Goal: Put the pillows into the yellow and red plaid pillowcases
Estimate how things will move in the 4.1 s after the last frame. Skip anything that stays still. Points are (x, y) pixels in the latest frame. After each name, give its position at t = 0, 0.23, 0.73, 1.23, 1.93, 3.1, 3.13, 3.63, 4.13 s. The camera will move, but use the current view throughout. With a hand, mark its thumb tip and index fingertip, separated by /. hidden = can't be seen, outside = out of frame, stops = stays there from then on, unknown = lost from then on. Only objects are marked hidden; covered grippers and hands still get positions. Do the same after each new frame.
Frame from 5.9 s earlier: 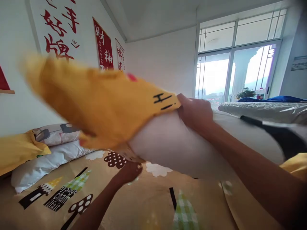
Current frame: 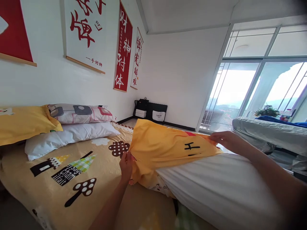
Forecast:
yellow rabbit-print pillowcase: (166, 152) (165, 151) (176, 166) (166, 169) (174, 169) (171, 169) (171, 169) (180, 171) (171, 166)
white pillow: (225, 190) (223, 188) (241, 202) (243, 206) (239, 213) (236, 196) (235, 196) (233, 188) (226, 191)
left hand: (131, 152)/(131, 159) (137, 149)/(136, 156) (146, 157)/(149, 159) (145, 145)/(140, 136) (158, 169)/(158, 161) (137, 147)/(137, 144) (139, 147)/(139, 145) (153, 151)/(152, 156) (145, 154)/(147, 156)

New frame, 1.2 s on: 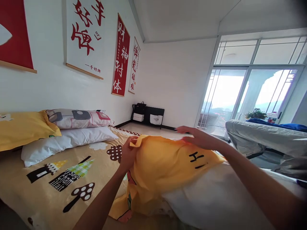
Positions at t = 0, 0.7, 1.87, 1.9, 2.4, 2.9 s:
yellow rabbit-print pillowcase: (162, 169) (168, 169) (167, 170) (167, 170) (175, 172) (167, 167)
white pillow: (228, 199) (225, 205) (224, 192) (224, 192) (223, 186) (216, 187)
left hand: (142, 147)/(138, 139) (154, 169)/(154, 162) (135, 149)/(136, 148) (137, 150)/(137, 148) (150, 153)/(149, 158) (143, 156)/(144, 159)
right hand: (183, 138)/(177, 133) (164, 141)/(177, 146) (178, 139)/(186, 147) (178, 139)/(185, 147) (193, 144)/(191, 147) (175, 138)/(180, 146)

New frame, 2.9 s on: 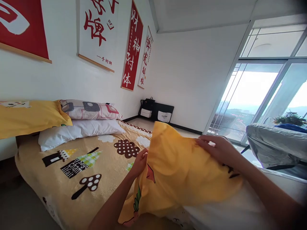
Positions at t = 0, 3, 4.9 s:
yellow rabbit-print pillowcase: (180, 172) (164, 179) (158, 186)
white pillow: (245, 208) hidden outside
left hand: (151, 156)/(153, 158) (187, 212)/(179, 227) outside

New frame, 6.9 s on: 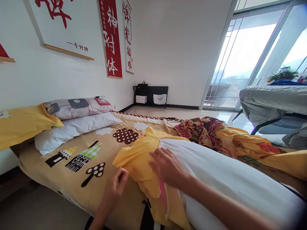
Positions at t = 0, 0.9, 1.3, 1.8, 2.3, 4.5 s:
yellow rabbit-print pillowcase: (146, 167) (144, 160) (141, 161) (143, 162) (146, 166) (150, 184)
white pillow: (225, 184) (230, 189) (231, 189) (234, 192) (237, 189) hidden
left hand: (127, 172)/(126, 178) (125, 149)/(121, 155) (119, 148)/(117, 151) (122, 157)/(120, 161) (124, 151)/(122, 157) (116, 169)/(116, 165)
right hand: (152, 162)/(152, 160) (147, 186)/(150, 190) (144, 187)/(148, 192) (152, 187)/(152, 184) (176, 200)/(177, 196) unknown

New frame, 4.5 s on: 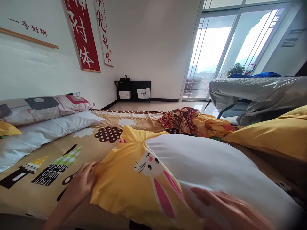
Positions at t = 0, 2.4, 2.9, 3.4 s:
yellow rabbit-print pillowcase: (137, 179) hidden (107, 155) (112, 163)
white pillow: hidden hidden (175, 153) (168, 155)

